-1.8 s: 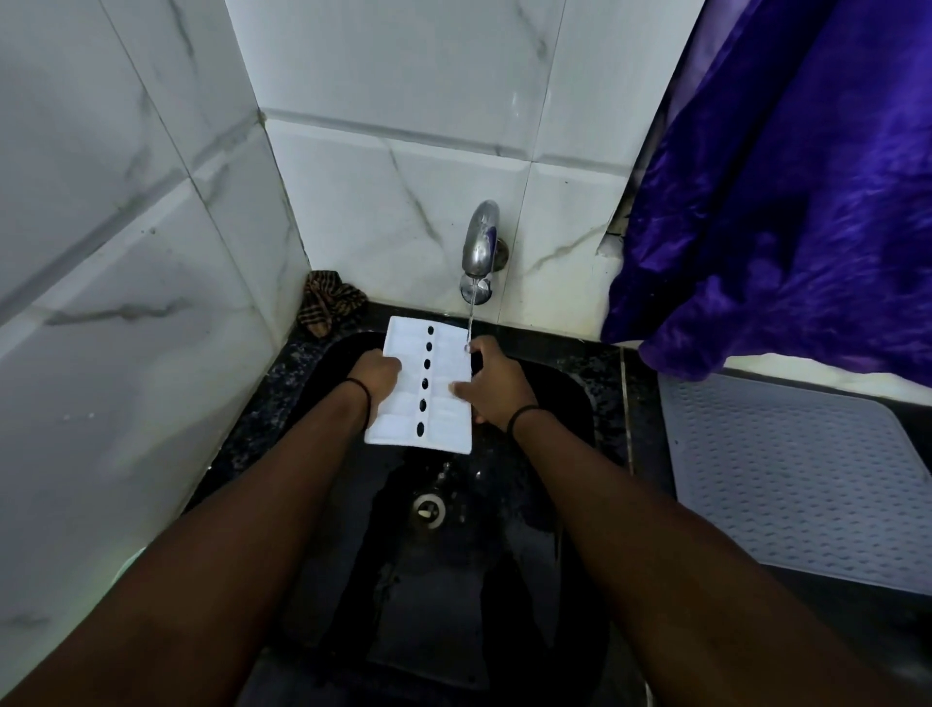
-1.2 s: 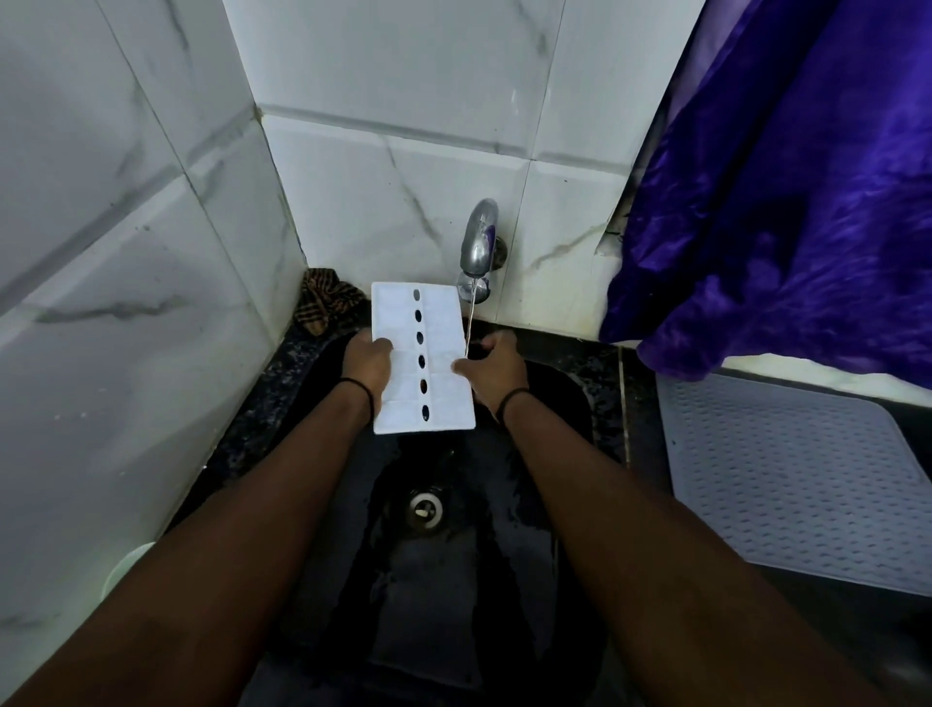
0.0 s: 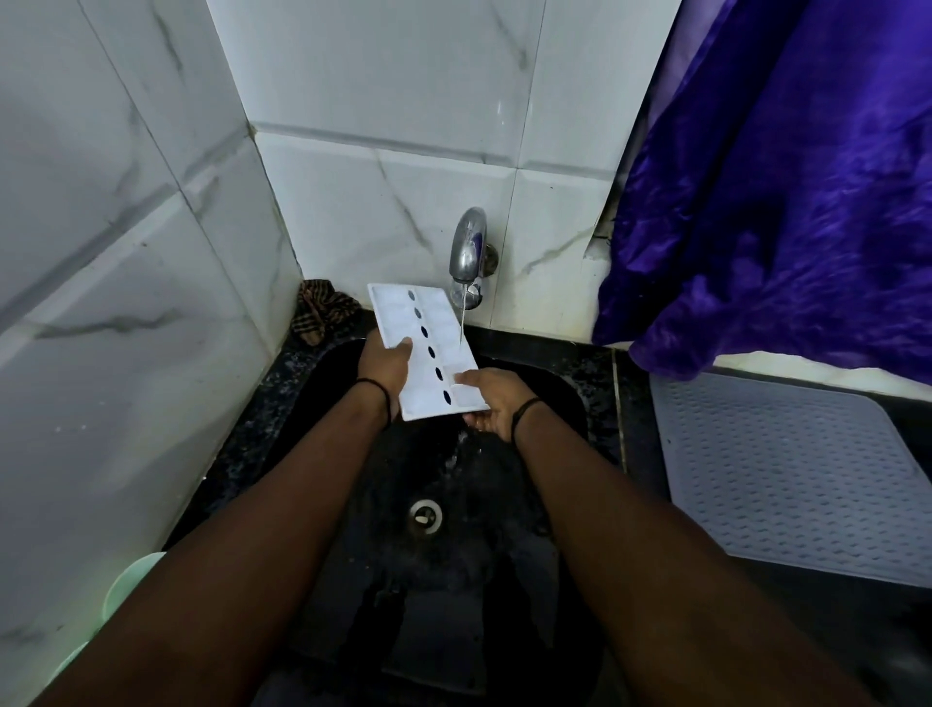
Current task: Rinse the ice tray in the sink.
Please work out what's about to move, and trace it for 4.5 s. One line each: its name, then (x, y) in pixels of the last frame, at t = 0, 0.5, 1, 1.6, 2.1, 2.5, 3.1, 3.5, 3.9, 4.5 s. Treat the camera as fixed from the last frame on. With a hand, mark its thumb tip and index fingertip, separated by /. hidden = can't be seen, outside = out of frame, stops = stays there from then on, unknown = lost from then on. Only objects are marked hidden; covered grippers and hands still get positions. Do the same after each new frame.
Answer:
white plastic ice tray: (430, 350) (424, 354) (415, 344) (411, 352) (406, 354) (417, 347) (423, 349) (419, 344) (416, 343) (408, 339)
left hand: (407, 340)/(405, 328) (400, 344)/(401, 334) (390, 338)/(383, 329) (385, 340)/(383, 334) (386, 342)/(386, 344) (392, 333)/(392, 331) (393, 344)/(387, 333) (389, 340)/(384, 330) (386, 336)/(384, 330) (374, 334)/(367, 324)
right hand: (453, 379)/(460, 380) (437, 385)/(441, 380) (458, 373)/(447, 369) (431, 371)/(464, 377) (425, 362)/(456, 364) (458, 365)/(469, 369) (449, 389)/(441, 384) (453, 362)/(467, 370) (463, 367)/(466, 375) (444, 389)/(445, 378)

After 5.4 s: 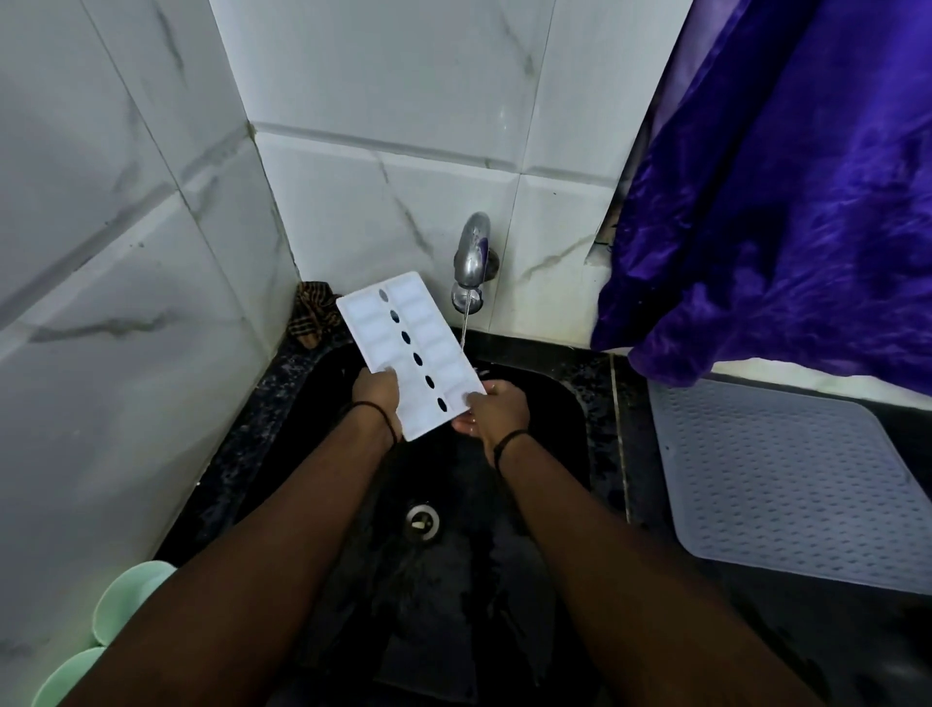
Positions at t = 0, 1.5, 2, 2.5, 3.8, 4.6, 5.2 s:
white plastic ice tray: (414, 353) (410, 337) (406, 342) (412, 335) (421, 346) (460, 411) (446, 391)
left hand: (392, 370)/(390, 364) (379, 350)/(385, 334) (379, 353)/(384, 340) (385, 350)/(391, 335) (398, 357)/(399, 352) (439, 392)/(440, 397) (392, 390)/(395, 343)
right hand: (467, 400)/(467, 393) (442, 382)/(471, 396) (423, 380)/(461, 374) (461, 370)/(470, 380) (458, 392)/(450, 374) (484, 407)/(477, 398) (488, 437)/(490, 426)

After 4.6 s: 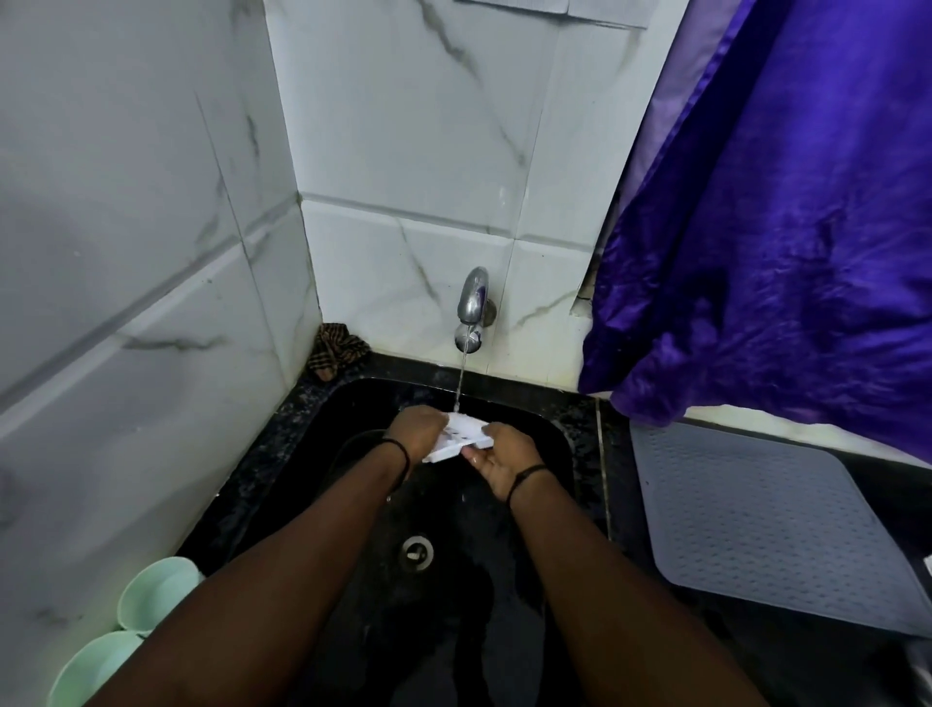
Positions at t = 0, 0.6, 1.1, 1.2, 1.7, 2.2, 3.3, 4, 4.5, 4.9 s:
white plastic ice tray: (457, 434) (446, 416) (471, 432) (477, 424) (489, 421) (465, 420) (438, 411) (443, 414) (461, 438) (451, 412)
left hand: (440, 417)/(440, 423) (399, 413)/(404, 373) (428, 412)/(436, 383) (434, 415)/(436, 377) (461, 444)/(474, 428) (438, 402)/(450, 415) (400, 387)/(427, 403) (407, 392)/(435, 407) (433, 412)/(442, 425) (453, 388)/(463, 418)
right hand: (479, 431)/(473, 424) (481, 460)/(483, 450) (496, 485)/(497, 470) (503, 477)/(504, 464) (505, 478)/(509, 467) (484, 472)/(481, 456) (425, 468)/(425, 426) (475, 424)/(487, 415) (475, 451)/(471, 449) (453, 447)/(463, 437)

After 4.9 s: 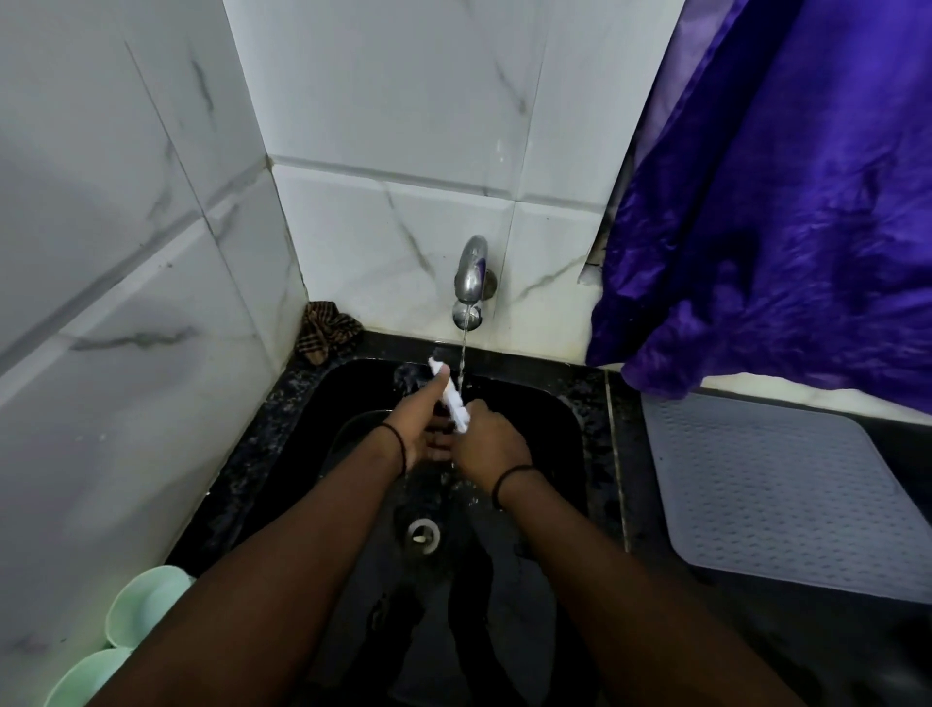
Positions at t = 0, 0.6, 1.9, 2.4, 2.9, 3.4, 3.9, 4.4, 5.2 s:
white plastic ice tray: (451, 396) (464, 412) (463, 415) (419, 403) (468, 389) (431, 366) (470, 364) (436, 435) (505, 429)
left hand: (453, 372)/(465, 402) (440, 379)/(452, 381) (463, 385)/(458, 366) (422, 381)/(409, 348) (462, 391)/(448, 391) (439, 383)/(441, 354) (467, 358)/(465, 360) (416, 408)/(420, 400) (427, 327)/(433, 339)
right hand: (455, 435)/(466, 423) (481, 409)/(474, 408) (489, 392)/(485, 399) (449, 392)/(438, 384) (499, 387)/(493, 380) (463, 367)/(441, 357) (482, 370)/(463, 358) (426, 443)/(420, 447) (521, 456)/(522, 451)

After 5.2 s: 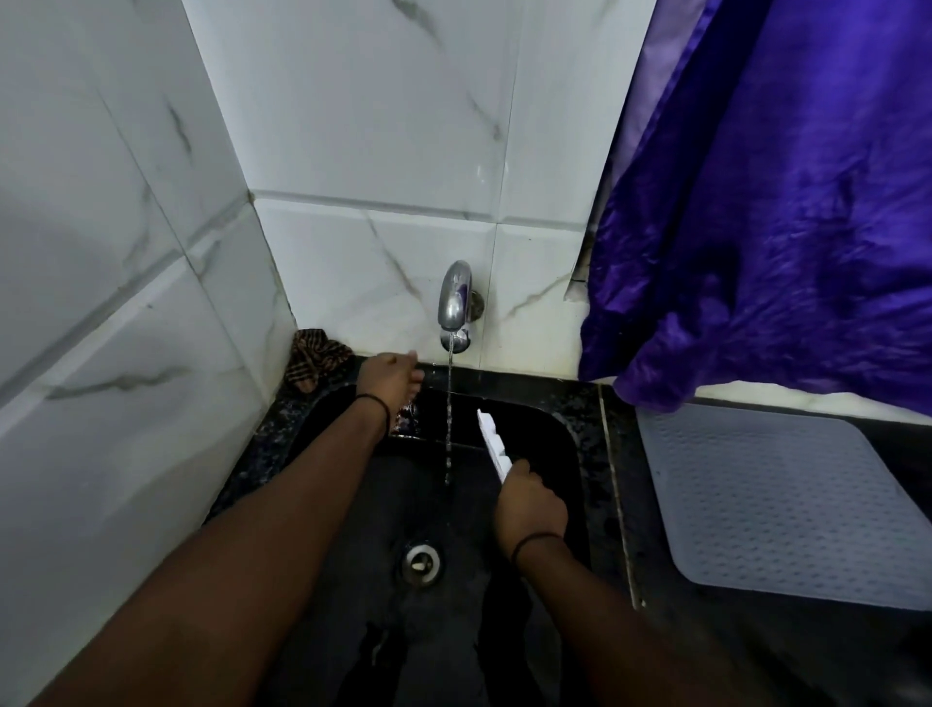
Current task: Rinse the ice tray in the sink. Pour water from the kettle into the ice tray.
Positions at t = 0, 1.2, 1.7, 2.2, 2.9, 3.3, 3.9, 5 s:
white plastic ice tray: (498, 452) (495, 425) (497, 438) (546, 513) (709, 640) (720, 650) (726, 654) (726, 654)
left hand: (414, 352)/(421, 364) (388, 412)/(390, 430) (409, 463)/(407, 487) (521, 485)/(514, 496) (643, 635)/(624, 639) (658, 646)/(630, 659) outside/(891, 573) outside
right hand: (516, 479)/(517, 473) (506, 416)/(515, 416) (507, 449)/(522, 444) (580, 505)/(575, 513) (716, 603)/(729, 596) (721, 609)/(731, 598) outside outside

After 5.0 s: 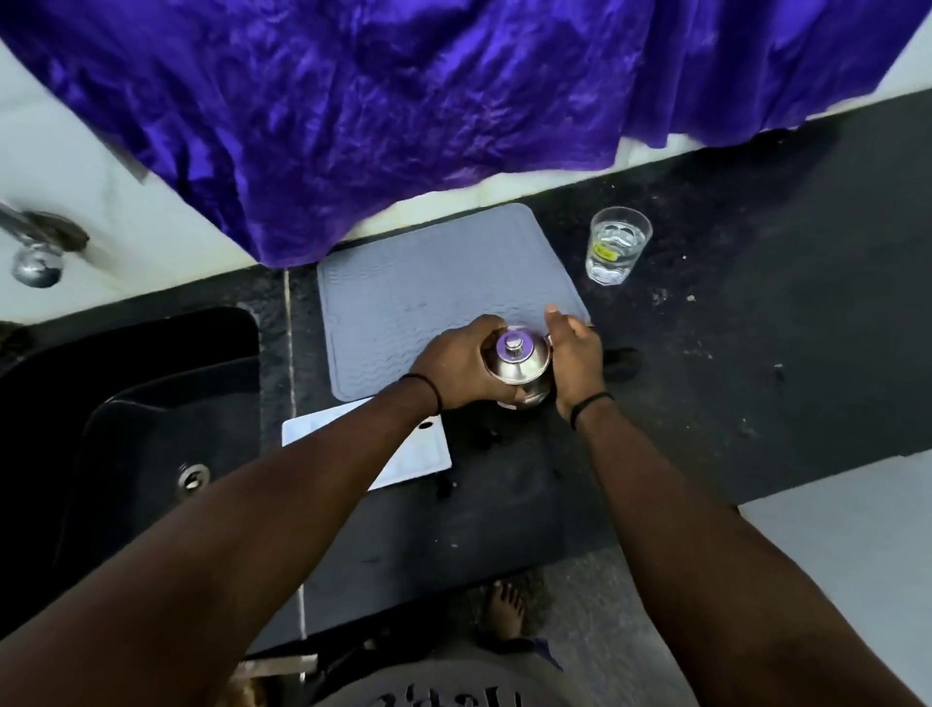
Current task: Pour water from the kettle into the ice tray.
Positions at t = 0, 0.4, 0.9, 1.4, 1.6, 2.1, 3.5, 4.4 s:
white plastic ice tray: (370, 445) (370, 445) (370, 445) (378, 436) (386, 438) (372, 419) (377, 405) (380, 409)
small steel kettle with lid: (518, 366) (420, 384) (440, 411) (476, 411) (476, 405) (482, 402) stops
left hand: (537, 389)/(514, 333) (419, 412)/(402, 352) (406, 465)/(407, 368) (301, 420)/(268, 432) (311, 428)/(297, 447) (272, 407)/(279, 417) (273, 392)/(281, 402) (279, 398)/(286, 408)
right hand: (544, 312)/(539, 329) (413, 350)/(429, 361) (437, 374)/(427, 378) (475, 377)/(462, 384) (472, 370)/(463, 380) (483, 366)/(474, 373) (479, 359)/(477, 362) (476, 365)/(475, 372)

